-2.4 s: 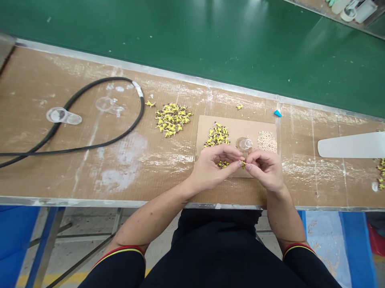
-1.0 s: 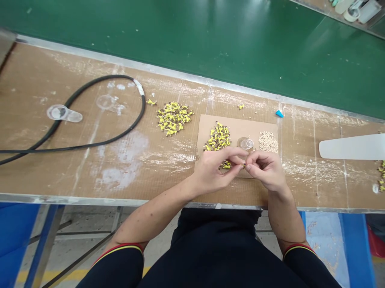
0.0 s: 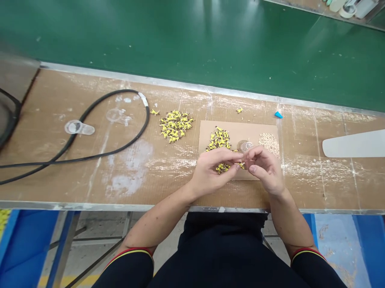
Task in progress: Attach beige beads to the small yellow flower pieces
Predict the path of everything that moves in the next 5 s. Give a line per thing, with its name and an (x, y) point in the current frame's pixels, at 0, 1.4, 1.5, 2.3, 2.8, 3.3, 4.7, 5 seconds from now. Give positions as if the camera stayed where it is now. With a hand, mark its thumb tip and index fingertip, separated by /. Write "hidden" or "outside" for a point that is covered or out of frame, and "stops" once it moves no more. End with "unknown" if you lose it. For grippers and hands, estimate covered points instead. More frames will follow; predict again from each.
tiny beige bead: hidden hidden hidden hidden hidden (272, 145) (246, 166) (254, 156)
left hand: (239, 166)/(245, 161) (197, 141)/(204, 136) (205, 146)/(212, 140) (204, 149)/(211, 150) (200, 149)/(208, 151) (207, 157)/(208, 155) (246, 167)/(243, 171) (221, 147)/(222, 149)
right hand: (248, 168)/(249, 163) (272, 146)/(270, 145) (269, 148)/(267, 147) (272, 146)/(269, 149) (273, 147)/(271, 148) (273, 146)/(272, 143) (246, 165)/(243, 168) (255, 157)/(252, 160)

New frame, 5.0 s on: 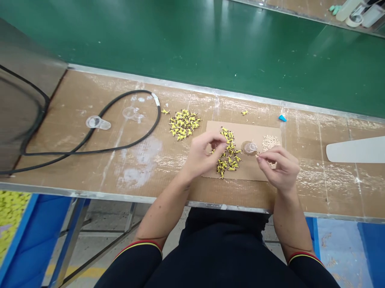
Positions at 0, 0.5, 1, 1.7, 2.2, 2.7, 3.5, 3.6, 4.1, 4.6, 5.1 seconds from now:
small yellow and black flower piece: hidden hidden hidden (219, 138) (234, 149) (245, 161) (249, 165) (248, 164) (226, 139) (228, 141) (231, 143)
tiny beige bead: (257, 156) (258, 150) (256, 149) (256, 149) (260, 149) (256, 164) (252, 166) (252, 165) (259, 150) stops
left hand: (226, 146)/(226, 148) (213, 153)/(212, 154) (208, 152)/(219, 149) (213, 147)/(220, 143) (234, 155)/(232, 150) (249, 163)/(242, 158) (252, 168)/(247, 164) (251, 168)/(247, 164) (228, 141)/(225, 138) (232, 145)/(228, 141) (233, 147)/(230, 142)
right hand: (258, 157)/(255, 160) (262, 151)/(258, 153) (259, 149)/(257, 152) (258, 150)/(256, 152) (262, 150)/(259, 154) (256, 164)/(256, 168) (252, 166)/(254, 169) (252, 166)/(253, 169) (264, 152)/(263, 156) (260, 151)/(259, 154) (260, 151)/(259, 155)

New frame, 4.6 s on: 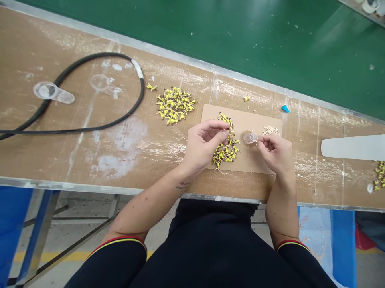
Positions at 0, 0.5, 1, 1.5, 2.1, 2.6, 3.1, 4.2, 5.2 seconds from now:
small yellow and black flower piece: (229, 130) (232, 132) (237, 136) (250, 156) (249, 155) (250, 155) (248, 155) (245, 157) (250, 159)
tiny beige bead: (256, 141) (256, 140) (259, 143) (253, 157) (252, 156) (251, 155) hidden hidden hidden
left hand: (234, 134)/(229, 130) (235, 137)/(231, 132) (242, 141)/(239, 136) (254, 158)/(251, 156) (254, 157)/(251, 156) (253, 157)/(250, 156) (247, 157)/(249, 148) (239, 156)/(254, 145) (248, 162)/(252, 160)
right hand: (260, 143)/(258, 146) (260, 143)/(258, 147) (262, 145)/(260, 149) (253, 157)/(254, 161) (252, 157)/(252, 161) (252, 156)/(252, 160) (249, 156)/(251, 161) (243, 158)/(246, 161) (250, 167)/(255, 168)

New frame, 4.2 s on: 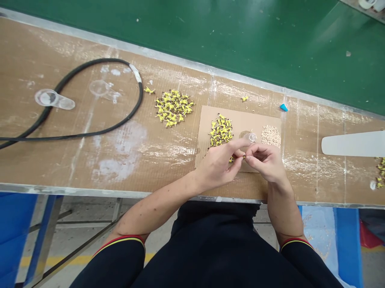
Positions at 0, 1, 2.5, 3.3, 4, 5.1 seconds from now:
tiny beige bead: hidden hidden hidden (272, 140) (250, 158) (248, 160)
left hand: (238, 156)/(252, 145) (248, 162)/(251, 160) (216, 145)/(219, 145) (212, 131)/(218, 133) (251, 160)/(249, 162) (252, 163)/(245, 165)
right hand: (243, 158)/(246, 161) (249, 167)/(255, 168) (265, 145)/(261, 147) (274, 141)/(270, 142) (250, 158)/(249, 161) (250, 160)/(246, 162)

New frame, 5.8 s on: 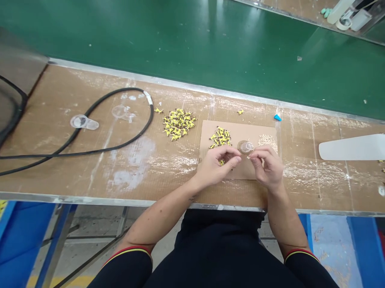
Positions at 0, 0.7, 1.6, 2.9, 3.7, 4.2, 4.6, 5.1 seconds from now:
small yellow and black flower piece: hidden hidden (216, 139) (243, 159) (242, 159) stops
tiny beige bead: (248, 158) (252, 148) (259, 148) (246, 160) (244, 160) hidden hidden hidden
left hand: (240, 157)/(239, 158) (215, 151)/(216, 152) (209, 148)/(217, 143) (246, 161)/(245, 158) (244, 160)/(245, 158) (240, 159)/(243, 160) (236, 161)/(237, 150) (236, 162)/(238, 150)
right hand: (251, 156)/(248, 158) (255, 148)/(252, 150) (260, 149)/(259, 151) (247, 159)/(246, 162) (245, 159)/(244, 162) (243, 158)/(243, 162) stops

